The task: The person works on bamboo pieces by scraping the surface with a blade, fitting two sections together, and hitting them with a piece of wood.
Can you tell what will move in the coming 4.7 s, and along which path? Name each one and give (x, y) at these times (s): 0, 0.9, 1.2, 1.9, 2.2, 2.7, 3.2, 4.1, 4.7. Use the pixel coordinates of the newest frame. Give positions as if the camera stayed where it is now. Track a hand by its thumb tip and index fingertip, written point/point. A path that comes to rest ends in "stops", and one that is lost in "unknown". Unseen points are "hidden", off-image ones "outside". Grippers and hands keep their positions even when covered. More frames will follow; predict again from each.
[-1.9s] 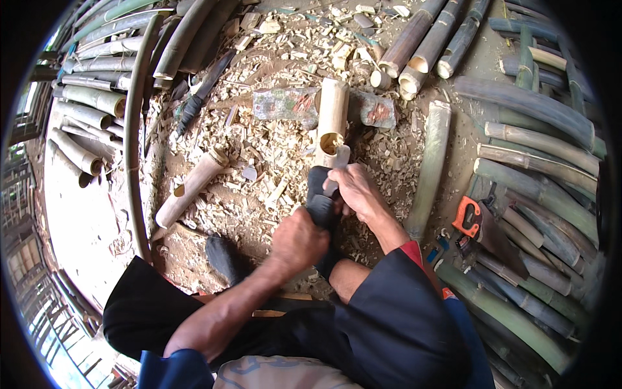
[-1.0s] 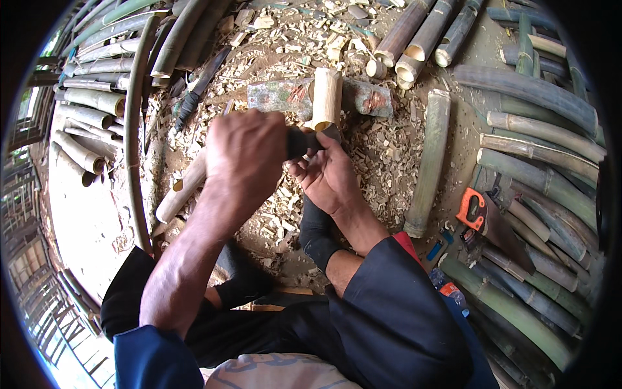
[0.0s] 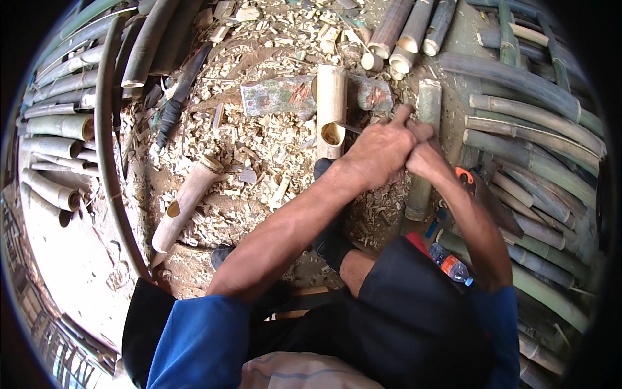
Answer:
curved knife with black-wrapped handle: (367, 136) (317, 150) (362, 189) (394, 174) (384, 202) stops
long brown bamboo pole: (103, 146) (103, 146) (103, 146) (103, 146) (116, 173) hidden hidden hidden (560, 197)
left hand: (391, 160)/(432, 128) (398, 142)/(392, 78) (395, 185)/(410, 119) (147, 133)/(111, 121) (120, 195)/(116, 191) (168, 48)/outside unknown
right hand: (390, 145)/(390, 126) (377, 127)/(371, 115) (370, 172)/(365, 152) (387, 162)/(397, 164) (375, 164)/(394, 152) (311, 205)/(302, 159) (419, 194)/(429, 141) (405, 191)/(414, 147) (370, 143)/(382, 119)

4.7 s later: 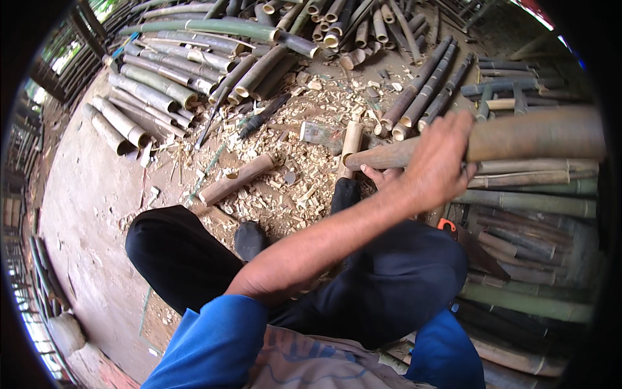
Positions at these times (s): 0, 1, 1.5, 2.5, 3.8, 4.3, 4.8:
curved knife with black-wrapped handle: (372, 195) (372, 195) (372, 195) hidden (375, 199) (340, 180) (342, 182)
long brown bamboo pole: (466, 142) (446, 168) (345, 33) (250, 138) stops
short peeled pale bamboo tube with hole: (351, 149) (351, 149) (351, 149) (389, 137) (348, 147) stops
left hand: (470, 162)/(468, 122) (452, 180)/(457, 146) (372, 44)/(363, 37) (251, 148)/(243, 133) (286, 148)/(283, 128) (316, 213)/(313, 198) (326, 211)/(317, 203)
right hand: (366, 165)/(374, 151) (356, 171)/(362, 154) (371, 181)/(378, 180) (393, 138)/(385, 135) (369, 210)/(383, 206) (350, 181)/(340, 186) (345, 181)/(338, 187)

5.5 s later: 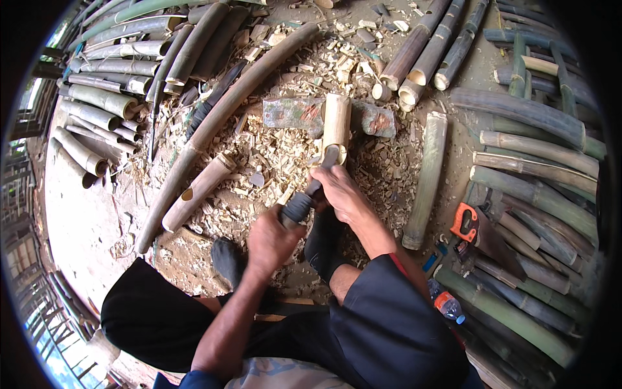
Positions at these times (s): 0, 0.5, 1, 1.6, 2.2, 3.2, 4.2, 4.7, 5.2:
curved knife with black-wrapped handle: (303, 199) (302, 189) (301, 177) (330, 206) (284, 194) (361, 165) (348, 174) (348, 213) (360, 159)
left hand: (299, 227)/(286, 220) (309, 170)/(305, 172) (264, 178)/(262, 176) (328, 235)/(312, 233) (273, 212)/(268, 202) (381, 192)/(413, 174) (385, 198)/(396, 133) (338, 220)/(379, 205) (383, 186)/(420, 157)
right hand: (315, 171)/(313, 179) (338, 150)/(322, 150) (321, 170)/(307, 173) (337, 175)/(334, 193) (311, 168)/(301, 175) (381, 188)/(389, 176) (385, 193)/(380, 172) (344, 213)/(347, 195) (382, 168)/(390, 152)

